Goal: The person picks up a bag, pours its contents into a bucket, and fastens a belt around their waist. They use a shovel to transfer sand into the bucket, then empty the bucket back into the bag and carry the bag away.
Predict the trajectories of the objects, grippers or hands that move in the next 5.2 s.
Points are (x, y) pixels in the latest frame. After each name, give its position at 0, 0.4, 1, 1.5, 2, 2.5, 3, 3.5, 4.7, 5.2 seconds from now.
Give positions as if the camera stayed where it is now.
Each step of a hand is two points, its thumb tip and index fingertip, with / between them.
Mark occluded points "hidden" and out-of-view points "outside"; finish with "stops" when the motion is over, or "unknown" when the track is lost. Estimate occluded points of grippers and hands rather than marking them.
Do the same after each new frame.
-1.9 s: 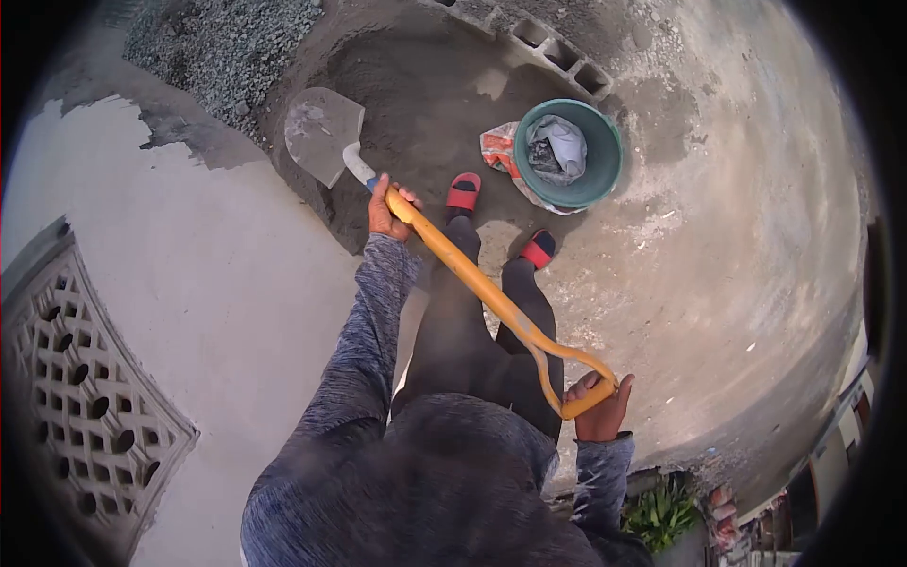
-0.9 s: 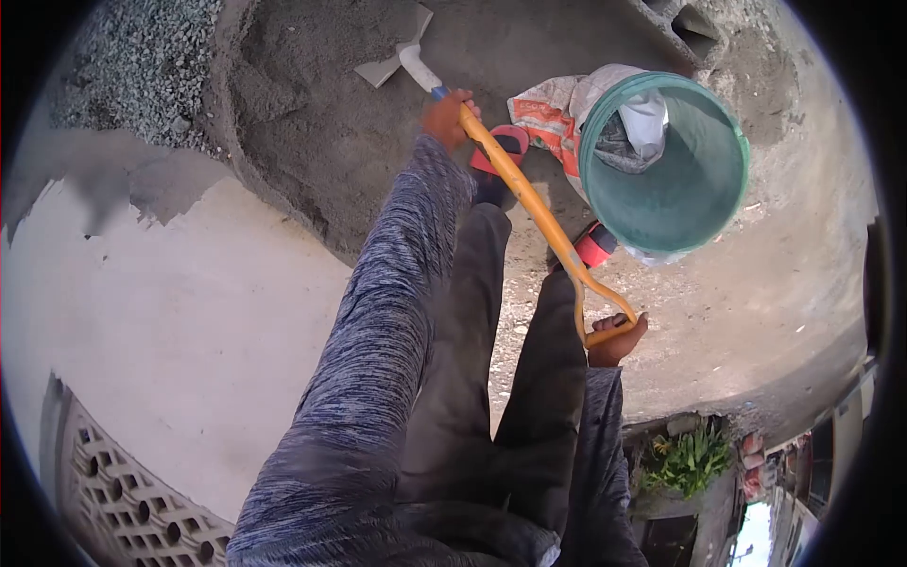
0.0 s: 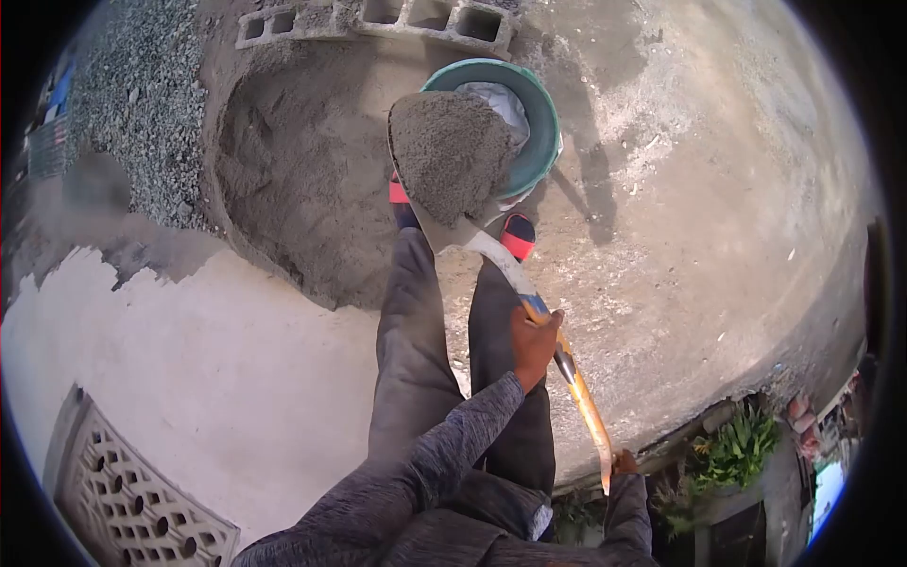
shovel with yellow handle: (530, 301) (479, 322) (464, 259) (329, 173) (399, 221) (523, 316) (439, 286) (443, 222) (487, 318) (510, 305)
left hand: (555, 314)/(540, 313) (499, 321)/(491, 316) (462, 236)/(464, 243) (316, 152)/(318, 155) (388, 197)/(386, 201) (545, 316)/(529, 313) (446, 264)/(445, 271) (409, 195)/(438, 209) (502, 299)/(499, 305) (549, 310)/(533, 305)
right hand: (631, 444)/(617, 453) (625, 430)/(611, 444) (649, 393)/(628, 405) (485, 212)/(464, 225) (603, 307)/(581, 321) (638, 432)/(625, 440) (624, 395)/(607, 412) (597, 361)/(577, 369) (645, 418)/(627, 426) (609, 430)/(605, 438)

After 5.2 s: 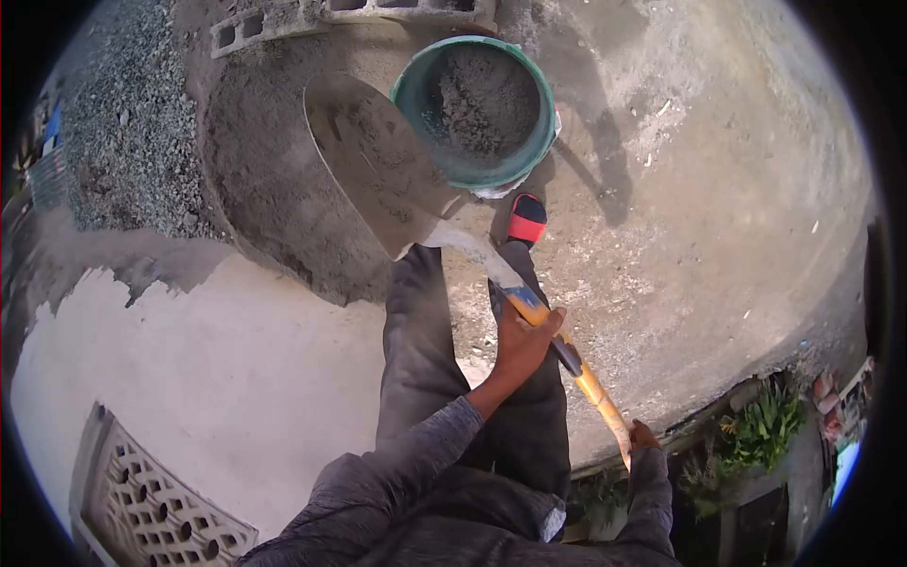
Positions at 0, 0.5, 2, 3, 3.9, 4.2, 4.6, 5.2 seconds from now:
shovel with yellow handle: (519, 295) (462, 249) (529, 314) (460, 247) (387, 181) (429, 259) (525, 285) (458, 270)
left hand: (554, 305)/(537, 300) (466, 228)/(466, 235) (553, 318)/(543, 320) (424, 219)/(458, 234) (343, 157)/(376, 164) (393, 238)/(430, 251) (557, 318)/(542, 317) (454, 249)/(458, 255)
right hand: (631, 421)/(627, 430) (669, 359)/(651, 373) (683, 405)/(668, 416) (607, 405)/(589, 413) (564, 309)/(543, 315) (618, 400)/(598, 404) (624, 443)/(620, 454) (665, 382)/(647, 399)

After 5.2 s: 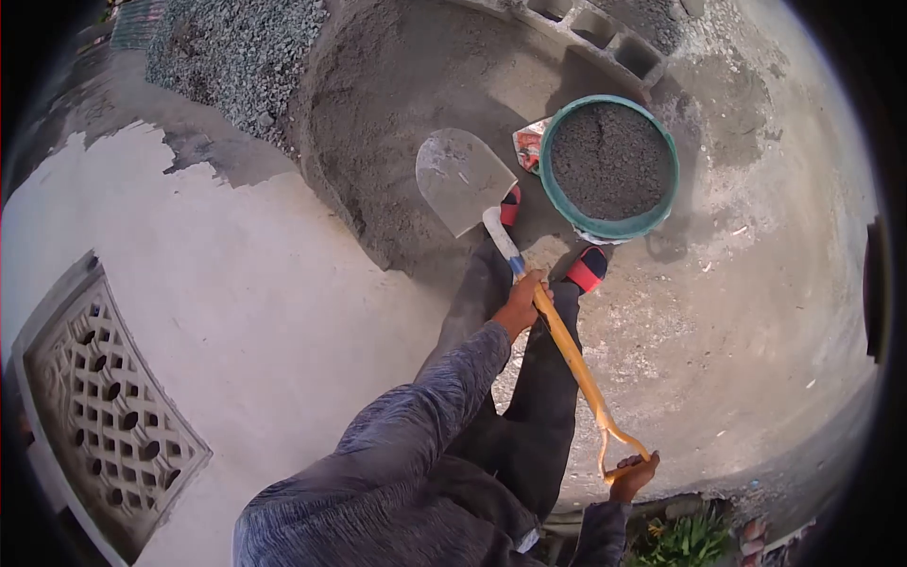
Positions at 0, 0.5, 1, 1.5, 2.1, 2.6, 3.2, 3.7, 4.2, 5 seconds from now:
shovel with yellow handle: (536, 289) (491, 228) (491, 248) (601, 356) (479, 364) (306, 387) (366, 369) (347, 384) hidden hidden
left hand: (543, 270)/(541, 276) (464, 197)/(465, 204) (476, 227)/(476, 230) (610, 412)/(594, 396) (437, 336)/(449, 319) (283, 423)/(284, 418) (342, 385)/(348, 376) (346, 377)/(356, 376) (376, 363)/(379, 353) (375, 31)/(404, 38)
right hand: (657, 453)/(638, 462) (632, 299)/(618, 309) (652, 347)/(633, 360) (638, 542)/(626, 549) outside (254, 549)/(244, 532) (581, 459)/(597, 457) (562, 479)/(572, 467) (628, 440)/(620, 447) (639, 210)/(635, 224)

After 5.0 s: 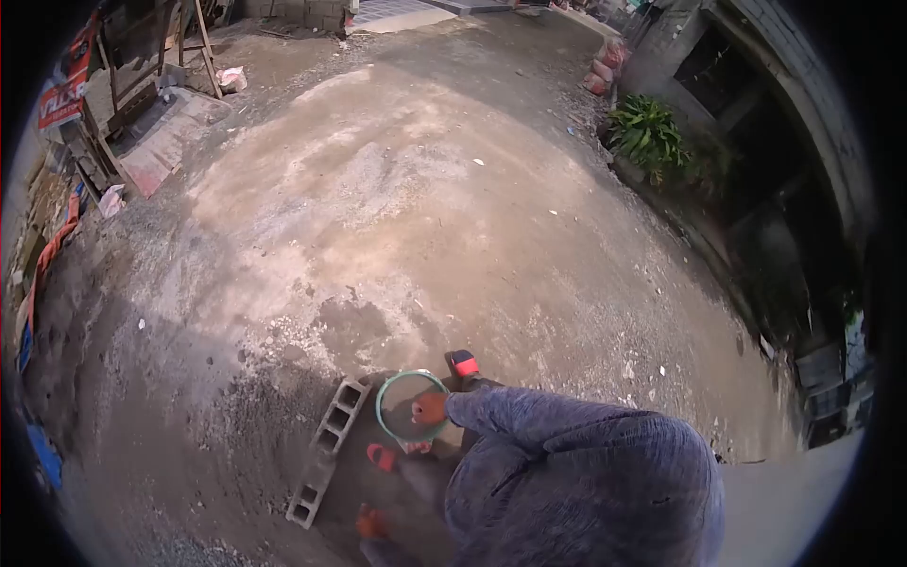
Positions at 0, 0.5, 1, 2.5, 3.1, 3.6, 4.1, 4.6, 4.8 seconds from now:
green bottomless bucket: (412, 405) (412, 405) (411, 406) (386, 366) (350, 355) stops
red and white Holcim sack: (414, 444) (414, 444) (414, 444) (414, 444) (414, 444) (425, 421) (423, 434) (430, 438) (433, 438)
left hand: (365, 507)/(368, 498) (403, 460)/(393, 470) (400, 435)/(392, 433) (362, 430)/(362, 439) (363, 448)/(369, 452) (373, 427)/(376, 427) (385, 436)/(388, 432) (409, 446)/(412, 450) (416, 450)/(416, 454)
right hand: (415, 421)/(421, 417) (446, 385)/(448, 373) (430, 383)/(427, 379) (418, 321)/(426, 322) (398, 349)/(410, 354) (433, 397)/(444, 409) (440, 412)/(439, 415) (450, 409)/(453, 423) (456, 409)/(459, 423)

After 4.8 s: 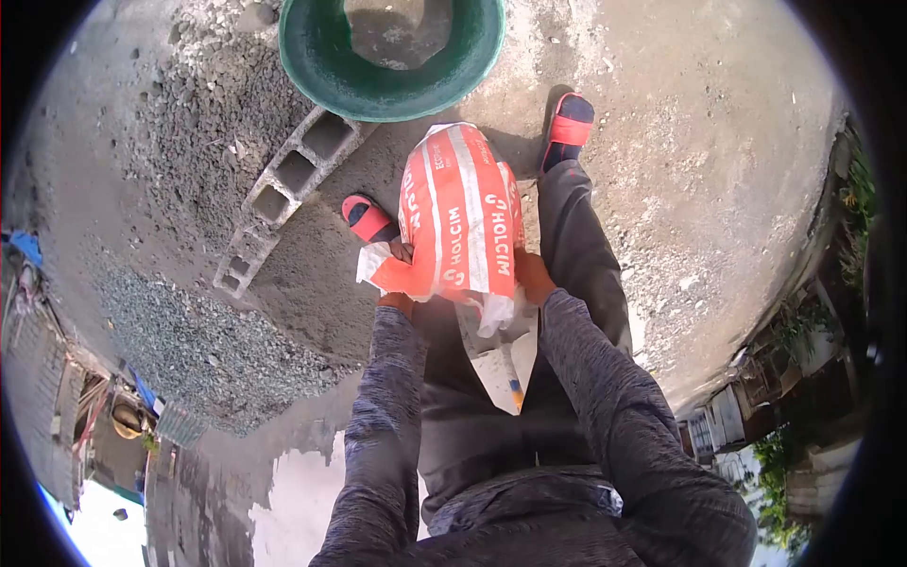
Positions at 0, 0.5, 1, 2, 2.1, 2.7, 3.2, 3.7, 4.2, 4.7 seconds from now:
red and white Holcim sack: (453, 220) (563, 336) hidden hidden hidden hidden hidden hidden hidden hidden
left hand: (415, 272)/(412, 273) (379, 324)/(364, 318) unknown
right hand: (518, 243)/(506, 261) (717, 420)/(680, 416) unknown

